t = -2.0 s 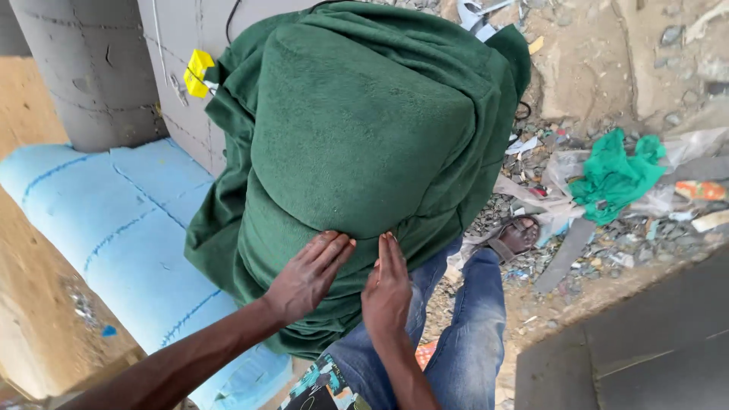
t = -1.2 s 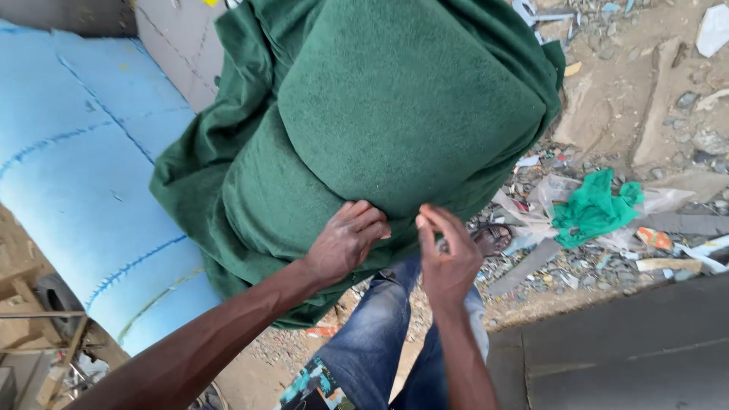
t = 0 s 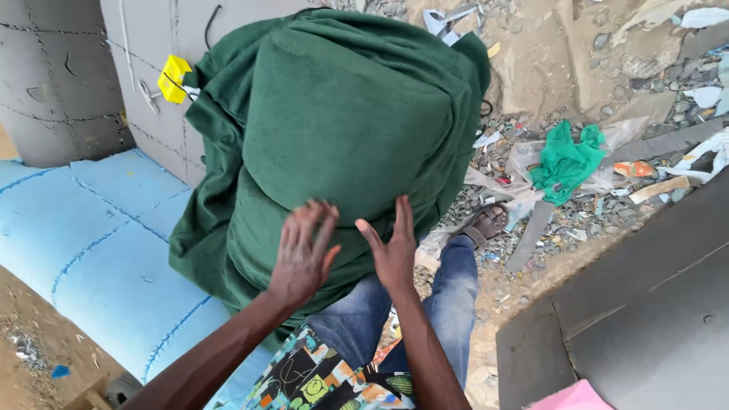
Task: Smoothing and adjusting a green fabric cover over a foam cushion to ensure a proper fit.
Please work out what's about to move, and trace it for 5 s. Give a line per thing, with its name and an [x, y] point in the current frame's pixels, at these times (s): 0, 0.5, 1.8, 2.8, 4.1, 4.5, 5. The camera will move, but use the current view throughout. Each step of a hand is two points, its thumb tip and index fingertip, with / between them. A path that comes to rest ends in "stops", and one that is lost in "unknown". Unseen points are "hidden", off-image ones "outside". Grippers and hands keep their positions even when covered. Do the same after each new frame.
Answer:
dark green fabric cover: [330, 165] [308, 184] [300, 165] [316, 170] [323, 176] [368, 143] [373, 119]
left hand: [340, 245]/[336, 213] [352, 247]/[358, 239] [327, 233]/[326, 216] [296, 205]/[251, 165] [297, 214]/[252, 162] [311, 208]/[347, 185] [357, 185]/[379, 173]
right hand: [361, 223]/[399, 197] [368, 241]/[354, 223] [352, 238]/[344, 212] [383, 219]/[387, 208] [355, 219]/[368, 202] [341, 215]/[364, 189] [365, 181]/[383, 168]

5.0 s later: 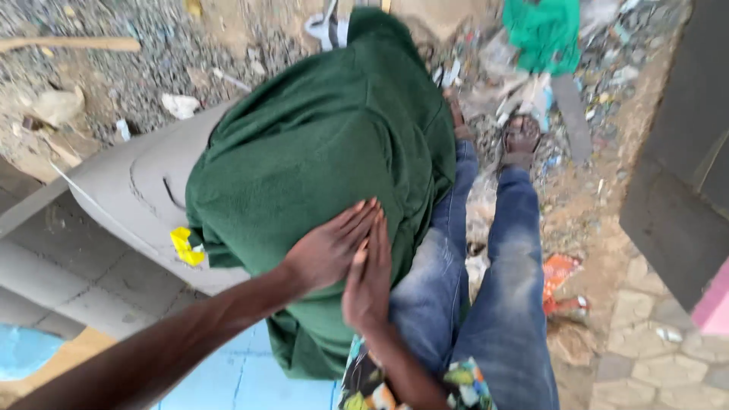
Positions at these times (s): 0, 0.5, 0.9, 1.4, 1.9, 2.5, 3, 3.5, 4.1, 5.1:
dark green fabric cover: [330, 188] [350, 185] [365, 187] [350, 191] [353, 208] [335, 206] [344, 217] [366, 186] [348, 182] [317, 231]
left hand: [364, 250]/[374, 222] [382, 224]/[382, 204] [380, 224]/[383, 200] [385, 222]/[365, 213] [378, 161]/[367, 148] [358, 170]/[358, 152] [366, 183]/[364, 160] [376, 188]/[373, 156] [377, 167]/[361, 149] [288, 222]/[268, 182]
right hand: [364, 249]/[373, 219] [397, 216]/[385, 202] [391, 222]/[389, 203] [381, 218]/[374, 199] [390, 217]/[386, 210] [391, 240]/[388, 225] [391, 227]/[390, 224] [381, 225]/[381, 188] [376, 183]/[373, 164] [397, 223]/[397, 203]

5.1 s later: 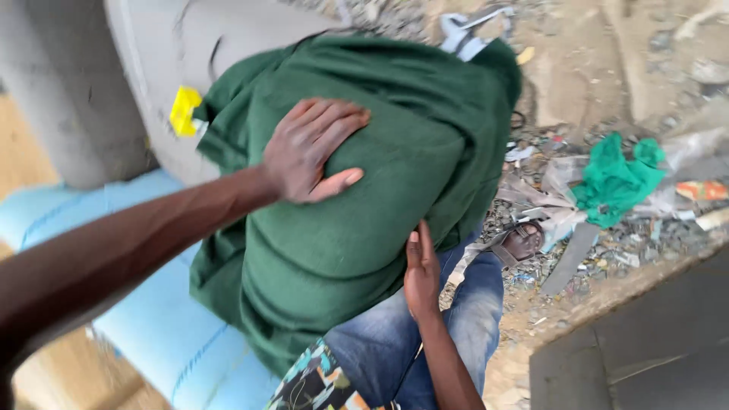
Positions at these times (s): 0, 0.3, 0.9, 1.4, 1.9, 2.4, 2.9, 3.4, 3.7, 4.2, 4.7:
dark green fabric cover: [353, 194] [342, 206] [347, 220] [352, 219] [340, 219] [369, 229] [393, 206] [398, 207] [391, 208] [404, 226] [399, 214]
left hand: [360, 173]/[366, 120] [356, 179]/[362, 125] [350, 173]/[351, 122] [252, 119]/[270, 124] [400, 219]/[385, 178] [407, 215]/[433, 187] [431, 196]/[436, 193] [452, 205]/[449, 201] [448, 217]/[441, 211] [412, 234]/[409, 226] [406, 236]/[393, 218]
right hand: [415, 237]/[421, 219] [392, 257]/[400, 230] [400, 241]/[404, 235] [401, 234]/[400, 230] [400, 233]/[399, 226] [369, 265]/[393, 241] [405, 239]/[416, 229] [403, 230]/[413, 231] [398, 230]/[404, 231] [407, 244]/[416, 242] [396, 238]/[401, 230]

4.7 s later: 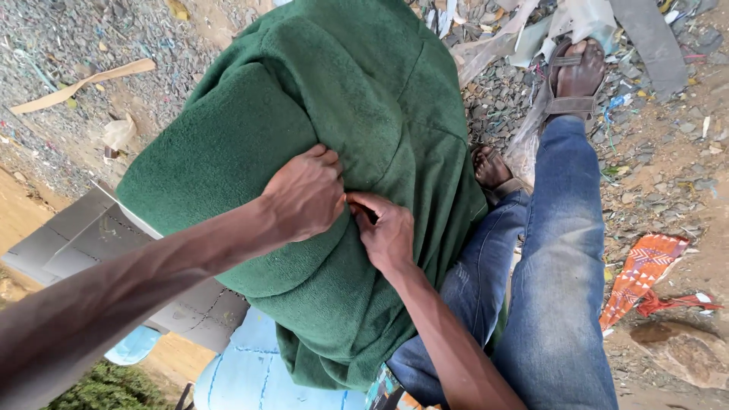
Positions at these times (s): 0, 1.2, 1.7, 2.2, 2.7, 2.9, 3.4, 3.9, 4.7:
dark green fabric cover: [325, 188] [254, 280] [265, 304] [286, 272] [295, 268] [275, 304] [294, 274] [217, 260] [204, 218]
left hand: [344, 201]/[323, 196] [171, 200]/[142, 172] [280, 285]/[271, 278] [286, 258]/[255, 257] [282, 215]/[295, 214] [248, 261]/[255, 253] [265, 256]/[274, 247] [107, 207]/[105, 182] [141, 187]/[191, 185]
right hand: [356, 209]/[345, 199] [359, 240]/[355, 235] [308, 329]/[281, 310] [108, 287]/[62, 249] [267, 349]/[238, 338] [313, 372]/[282, 357] [194, 255]/[176, 221] [264, 331]/[266, 316] [117, 144]/[139, 147]

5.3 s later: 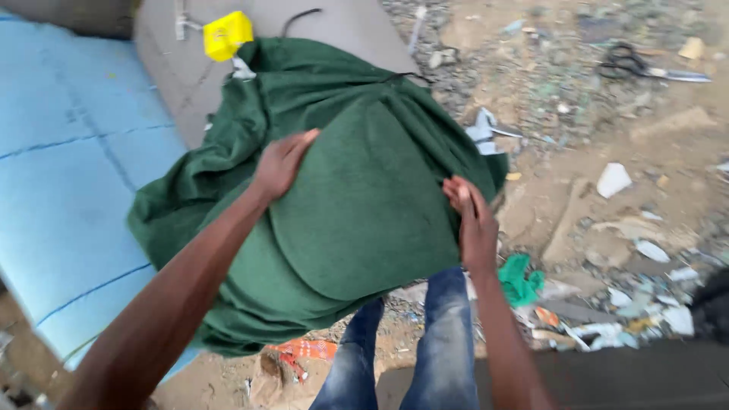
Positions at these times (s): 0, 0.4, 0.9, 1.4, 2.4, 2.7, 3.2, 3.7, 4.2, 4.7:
dark green fabric cover: [325, 199] [316, 192] [303, 180] [251, 220] [195, 269] [216, 263] [202, 303] [208, 274] [258, 229] [234, 231]
left hand: [313, 134]/[321, 128] [304, 133]/[302, 150] [284, 142]/[293, 147] [246, 250]/[231, 222] [213, 351]/[212, 352] [266, 322]/[282, 329] [190, 407]/[187, 404] [183, 291]/[181, 297] [208, 237]/[203, 237] [191, 251]/[190, 260]
right hand: [460, 191]/[452, 179] [395, 288]/[413, 270] unknown

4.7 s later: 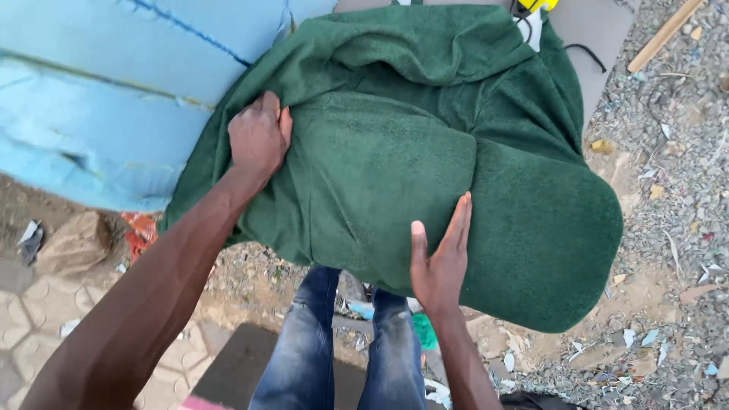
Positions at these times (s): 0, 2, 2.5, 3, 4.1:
dark green fabric cover: [410, 165] [386, 137] [384, 137] [404, 153] [408, 155]

